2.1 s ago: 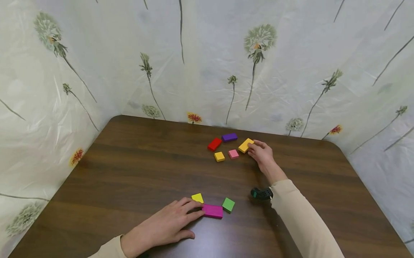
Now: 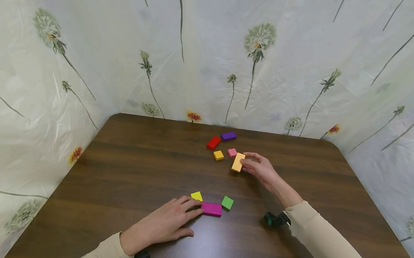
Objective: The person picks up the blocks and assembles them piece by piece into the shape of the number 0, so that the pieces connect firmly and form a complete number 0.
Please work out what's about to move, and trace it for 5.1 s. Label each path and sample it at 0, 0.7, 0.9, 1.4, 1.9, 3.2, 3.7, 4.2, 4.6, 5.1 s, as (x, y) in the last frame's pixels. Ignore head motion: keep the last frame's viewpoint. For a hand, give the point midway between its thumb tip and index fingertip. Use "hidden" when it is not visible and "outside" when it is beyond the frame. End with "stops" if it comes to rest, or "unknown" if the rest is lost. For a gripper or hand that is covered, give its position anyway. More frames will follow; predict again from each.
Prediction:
long orange-yellow block: (238, 162) (233, 171) (232, 174) (231, 177) (229, 179) (228, 184) stops
right hand: (249, 155) (243, 164) (242, 166) (240, 170) (237, 173) (236, 178) (236, 179) (236, 180) (238, 178) (228, 214)

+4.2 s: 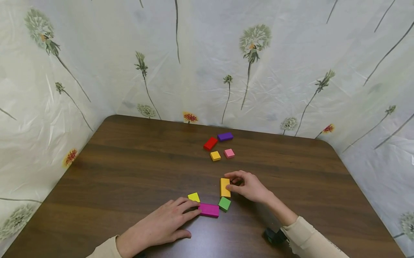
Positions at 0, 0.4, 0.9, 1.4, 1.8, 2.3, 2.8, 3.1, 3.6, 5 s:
right hand: (233, 180) (235, 179) (225, 214) (221, 223) stops

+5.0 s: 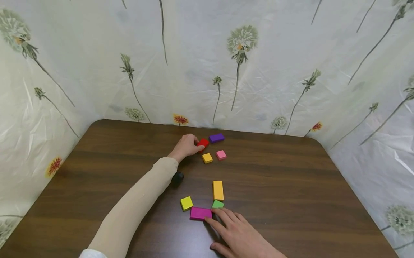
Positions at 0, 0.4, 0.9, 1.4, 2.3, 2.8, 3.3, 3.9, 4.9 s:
long red block: (202, 145) (204, 145) (202, 144) (198, 144) (192, 146) (193, 152) (190, 161) (189, 173) (188, 179)
left hand: (209, 144) (211, 144) (213, 141) (209, 139) (203, 141) (203, 147) (200, 155) (199, 166) (199, 173)

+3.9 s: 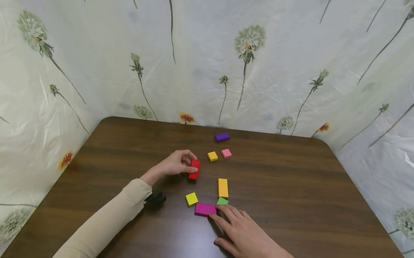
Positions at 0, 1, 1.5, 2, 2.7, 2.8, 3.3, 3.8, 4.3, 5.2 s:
long red block: (195, 170) (194, 176) (194, 179) (194, 181) stops
left hand: (205, 164) (204, 171) (204, 173) (204, 175) (204, 177) (204, 177) (204, 177) (203, 176) (199, 189) (203, 217)

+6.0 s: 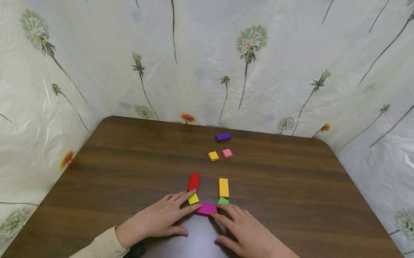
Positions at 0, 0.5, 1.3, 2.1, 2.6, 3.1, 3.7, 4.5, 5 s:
small pink square block: (227, 153) (227, 153) (227, 153) (227, 153) (228, 154) (231, 154) (229, 159) (223, 167) (222, 170)
right hand: (221, 221) (248, 166) (240, 150) (234, 151) (235, 152) (239, 151) (237, 155) (230, 164) (230, 166)

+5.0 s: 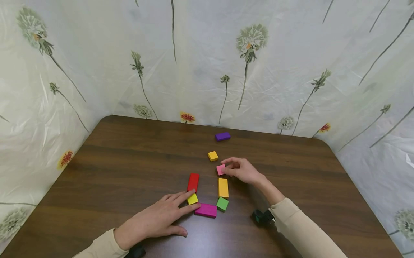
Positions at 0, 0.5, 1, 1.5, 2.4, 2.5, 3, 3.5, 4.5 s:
right hand: (229, 166) (229, 168) (229, 168) (228, 168) (228, 169) (229, 168) (233, 174) (225, 206) (221, 218)

